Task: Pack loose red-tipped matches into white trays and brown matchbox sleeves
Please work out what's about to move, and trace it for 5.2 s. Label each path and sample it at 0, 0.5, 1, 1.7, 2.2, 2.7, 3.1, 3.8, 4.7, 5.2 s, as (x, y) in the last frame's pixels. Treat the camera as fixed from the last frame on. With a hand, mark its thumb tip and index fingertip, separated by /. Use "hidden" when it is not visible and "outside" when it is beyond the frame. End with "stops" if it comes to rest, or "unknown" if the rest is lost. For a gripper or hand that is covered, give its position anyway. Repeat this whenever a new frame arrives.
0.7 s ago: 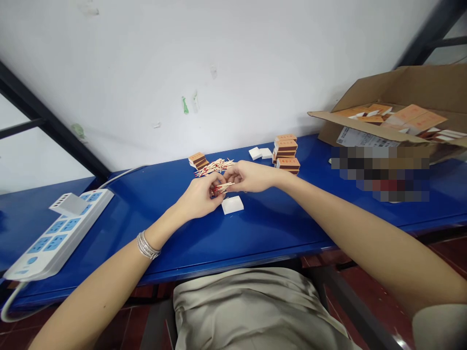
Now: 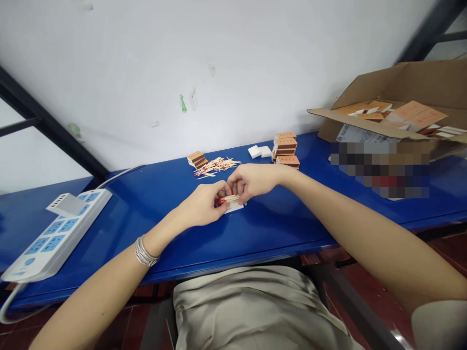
bunch of red-tipped matches: (230, 199) (232, 203) (233, 203) (231, 203) (231, 202) (231, 202) (230, 201) (229, 210) stops
left hand: (226, 204)/(231, 200) (225, 205)/(231, 200) (227, 207)/(231, 201) (218, 208)/(221, 207) (220, 207)/(223, 205) (223, 205)/(224, 202) (216, 201)/(210, 187) (215, 194)/(212, 192) (216, 190)/(211, 191) (215, 188)/(212, 188)
right hand: (240, 206)/(235, 199) (241, 210)/(237, 200) (243, 211)/(238, 200) (237, 207)/(236, 203) (236, 204)/(233, 202) (235, 205)/(232, 203) (239, 215)/(229, 196) (220, 197)/(218, 191) (218, 188)/(219, 190) (217, 186)/(218, 186)

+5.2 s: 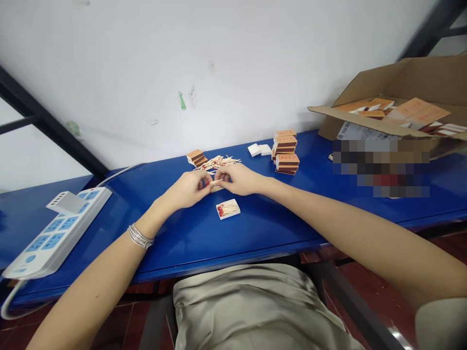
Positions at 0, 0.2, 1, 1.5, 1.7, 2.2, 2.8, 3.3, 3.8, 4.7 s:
small bunch of red-tipped matches: (215, 183) (215, 182) (216, 183) (224, 197) (225, 204) (227, 203) (228, 203) hidden hidden hidden
left hand: (215, 186)/(211, 187) (215, 186)/(212, 186) (219, 187)/(215, 182) (225, 201)/(222, 199) (225, 207)/(224, 205) (225, 205)/(226, 204) (231, 206)/(228, 202) (226, 210)/(222, 201) (221, 218)/(213, 208) (225, 219)/(217, 206)
right hand: (217, 184)/(217, 185) (216, 184)/(217, 184) (218, 184)/(220, 184) (229, 197)/(229, 196) (229, 188)/(229, 190) (228, 190)/(228, 192) (228, 191)/(227, 193) (233, 197)/(230, 197) (230, 207)/(226, 201) (229, 205)/(226, 203)

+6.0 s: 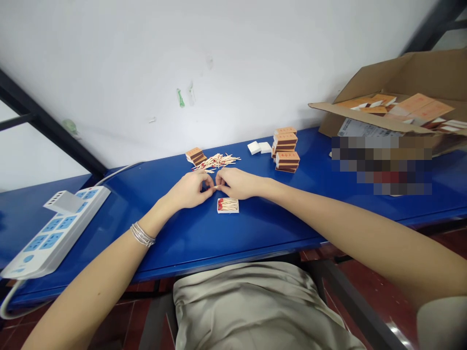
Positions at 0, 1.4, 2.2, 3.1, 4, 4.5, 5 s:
white matchbox tray: (228, 206) (228, 206) (227, 204) (223, 196) (222, 196) (221, 195) (218, 190)
few red-tipped matches: (216, 188) (227, 202) hidden hidden hidden hidden hidden
left hand: (216, 189)/(212, 190) (228, 204)/(225, 204) (226, 214)/(221, 200) (224, 213)/(219, 191) (223, 208)/(216, 192) (222, 205)/(213, 193) (213, 204)/(211, 184)
right hand: (220, 188)/(218, 189) (231, 192)/(234, 193) (234, 206)/(235, 204) (231, 207)/(228, 193) (228, 206)/(228, 193) (226, 199)/(223, 186) (221, 199)/(218, 185)

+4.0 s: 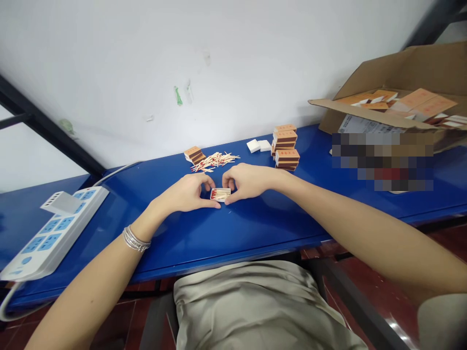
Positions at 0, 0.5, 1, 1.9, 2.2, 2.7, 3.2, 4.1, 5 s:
white matchbox tray: (220, 195) (220, 194) (216, 190) (217, 191) (216, 192) (217, 193) (219, 184) (219, 177) (217, 175)
brown matchbox sleeve: (193, 153) (193, 153) (193, 153) (193, 153) (193, 153) (190, 153) (188, 157) (199, 175) (202, 175)
left hand: (222, 208)/(215, 191) (221, 204)/(212, 192) (212, 203)/(210, 183) (213, 200)/(212, 186) (213, 199)/(212, 187) (190, 157)/(183, 148) (190, 166)/(184, 152) (200, 185)/(198, 166) (201, 185)/(199, 166)
right hand: (227, 205)/(227, 193) (224, 199)/(222, 185) (220, 199)/(217, 184) (221, 197)/(220, 182) (220, 192)/(221, 177) (218, 191)/(221, 177) (222, 193)/(221, 180) (221, 185)/(221, 173) (224, 184)/(217, 168)

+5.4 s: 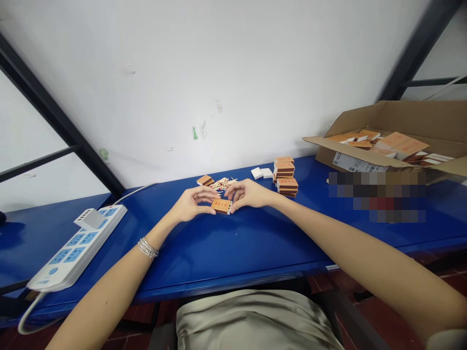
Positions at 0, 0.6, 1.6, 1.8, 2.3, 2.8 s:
right hand: (232, 213)/(226, 198) (233, 218)/(226, 204) (227, 209)/(227, 198) (228, 209)/(228, 199) (230, 204)/(230, 198) (226, 203)/(230, 196)

